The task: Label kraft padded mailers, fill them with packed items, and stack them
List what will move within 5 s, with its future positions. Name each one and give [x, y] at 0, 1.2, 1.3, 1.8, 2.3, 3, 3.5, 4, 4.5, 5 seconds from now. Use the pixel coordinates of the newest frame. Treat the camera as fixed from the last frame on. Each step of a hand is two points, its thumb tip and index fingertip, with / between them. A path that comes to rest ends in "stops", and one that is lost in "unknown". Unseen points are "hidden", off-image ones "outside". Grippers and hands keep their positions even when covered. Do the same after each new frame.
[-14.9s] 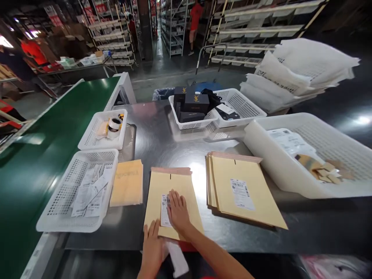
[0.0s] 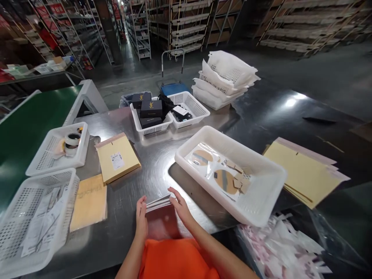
stack of white rounded cards: [158, 204] [161, 202] [162, 201] [165, 202] [159, 202] [159, 207] [164, 218] [157, 218] [147, 222] [157, 215]
left hand: [144, 202]/[145, 197] [146, 198]/[142, 193] [145, 198]/[139, 193] [147, 197]/[152, 199] [146, 199]/[152, 201] [148, 204]/[151, 205] [150, 213]/[154, 220] [143, 208]/[153, 208] [133, 213]/[140, 209] [136, 208]/[150, 208]
right hand: [170, 196]/[168, 190] [174, 185]/[172, 186] [164, 188]/[162, 190] [182, 192]/[177, 184] [168, 199]/[161, 198] [164, 196]/[168, 201] [171, 216]/[172, 212] [173, 219]/[168, 200] [191, 200]/[190, 192] [147, 233]/[145, 215]

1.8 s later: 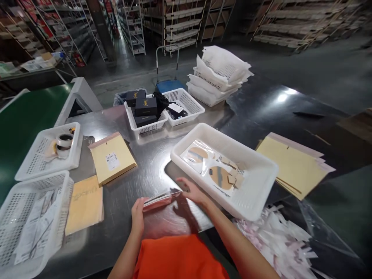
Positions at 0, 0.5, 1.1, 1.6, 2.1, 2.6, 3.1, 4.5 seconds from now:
stack of white rounded cards: [161, 200] [155, 201] [155, 206] [160, 216] [152, 218] [142, 222] [152, 215] [148, 212]
left hand: [143, 197]/[148, 198] [142, 198]/[148, 200] [144, 203]/[147, 204] [146, 212]/[150, 218] [138, 208]/[148, 207] [128, 214]/[135, 209] [131, 209]/[146, 208] [140, 215]/[138, 205]
right hand: [177, 190]/[173, 182] [163, 197]/[157, 197] [159, 195]/[164, 199] [168, 214]/[168, 210] [168, 218]/[163, 199] [185, 198]/[185, 189] [142, 233]/[140, 215] [154, 216]/[160, 207]

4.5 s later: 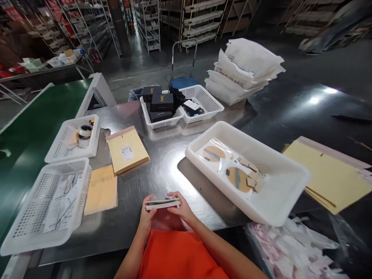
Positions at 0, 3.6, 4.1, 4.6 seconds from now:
stack of white rounded cards: [162, 204] [142, 211] stops
bunch of flat plastic-wrapped packets: [228, 167] [228, 167] [238, 158] [250, 149]
left hand: [155, 206]/[152, 196] [169, 218]/[169, 217] [177, 232]/[175, 230] [177, 203]/[173, 200]

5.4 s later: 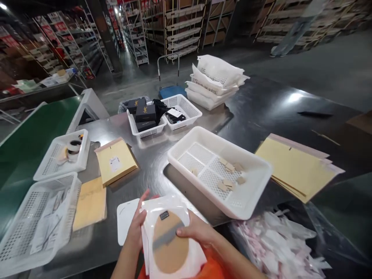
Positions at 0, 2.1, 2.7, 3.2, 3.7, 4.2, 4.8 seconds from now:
bunch of flat plastic-wrapped packets: [170, 239] [157, 216] [155, 207] [159, 209] [169, 202] stops
flat plastic-wrapped packet: hidden [158, 218] [156, 208] [161, 209] [171, 199] [175, 200] [170, 201]
left hand: [148, 208]/[150, 194] [135, 197]/[148, 200] [142, 198]/[143, 194] [138, 200]/[142, 193] unknown
right hand: [181, 238]/[165, 209] [159, 207]/[158, 196] [159, 203]/[162, 191] [166, 201]/[166, 190] [176, 202]/[182, 193] [178, 198]/[184, 194] [175, 198]/[181, 197]

